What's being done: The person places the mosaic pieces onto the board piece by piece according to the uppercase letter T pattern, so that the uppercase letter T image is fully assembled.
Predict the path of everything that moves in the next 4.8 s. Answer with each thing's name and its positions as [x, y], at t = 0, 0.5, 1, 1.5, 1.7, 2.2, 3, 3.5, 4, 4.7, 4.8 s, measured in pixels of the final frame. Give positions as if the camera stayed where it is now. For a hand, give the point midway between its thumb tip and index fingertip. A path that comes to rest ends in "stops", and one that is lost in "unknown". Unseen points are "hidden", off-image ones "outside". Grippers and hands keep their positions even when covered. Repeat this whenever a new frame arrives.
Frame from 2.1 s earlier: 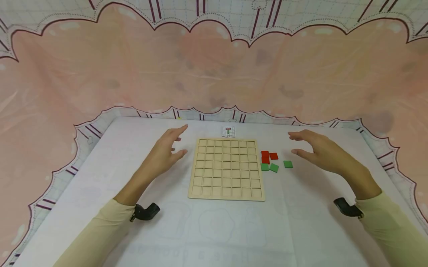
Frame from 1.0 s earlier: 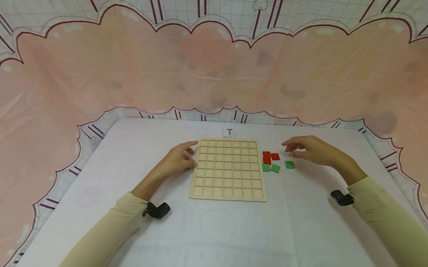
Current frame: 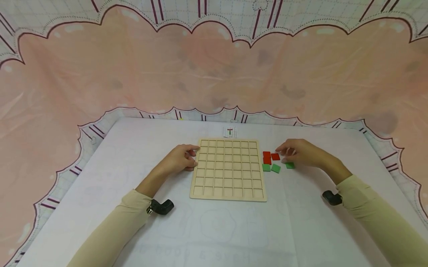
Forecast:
red square tile: [276, 156] [275, 157] [275, 157] [274, 156] [274, 156] [276, 153] [270, 148] [263, 146] [254, 143] [243, 142] [241, 142]
right hand: [274, 157] [271, 157] [270, 158] [269, 158] [269, 158] [272, 156] [266, 150] [258, 148] [250, 146] [237, 145] [236, 145]

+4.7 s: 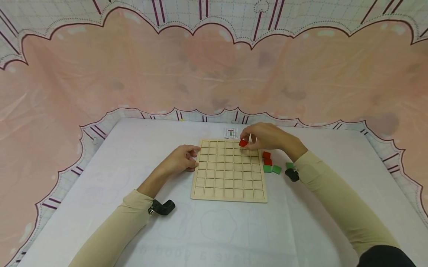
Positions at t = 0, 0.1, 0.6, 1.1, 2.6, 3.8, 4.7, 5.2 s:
red square tile: [243, 143] [241, 143] [234, 145] [228, 146] [220, 151] stops
right hand: [238, 146] [237, 146] [229, 146] [222, 148] [217, 153] [238, 145] [257, 151] [265, 154]

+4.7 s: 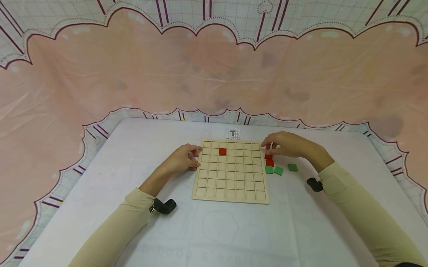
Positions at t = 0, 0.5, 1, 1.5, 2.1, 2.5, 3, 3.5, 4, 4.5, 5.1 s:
right hand: [259, 152] [267, 155] [270, 159] [268, 160] [264, 157] [265, 158] [267, 157] [266, 159] [266, 160] [267, 159] [266, 155]

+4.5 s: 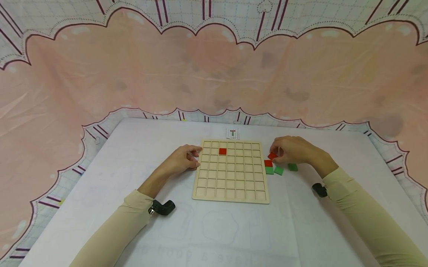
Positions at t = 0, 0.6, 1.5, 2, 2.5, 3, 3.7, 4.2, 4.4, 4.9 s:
red square tile: [272, 156] [270, 151] [256, 148] [248, 147] [241, 148] [236, 149] [232, 150] stops
right hand: [267, 159] [266, 155] [252, 151] [243, 150] [236, 150] [230, 152] [226, 152] [226, 153] [227, 152] [236, 149]

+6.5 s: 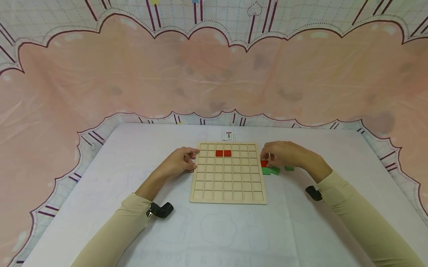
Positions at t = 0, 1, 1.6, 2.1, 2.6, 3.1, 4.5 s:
red square tile: [264, 163] [265, 161] [267, 160] [266, 160] [265, 157] [260, 152] [241, 150]
right hand: [261, 163] [262, 162] [262, 163] [263, 162] [261, 160] [256, 155] [236, 153]

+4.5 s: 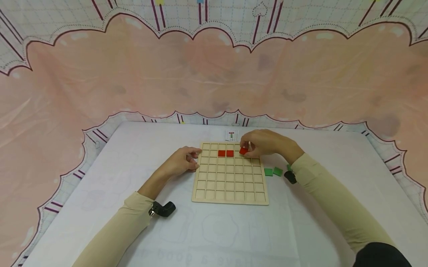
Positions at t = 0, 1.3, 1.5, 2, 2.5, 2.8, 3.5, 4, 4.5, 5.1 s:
right hand: [238, 154] [233, 154] [233, 155] [238, 154] [247, 155] [252, 157] [261, 165] [264, 173] [265, 169] [266, 170]

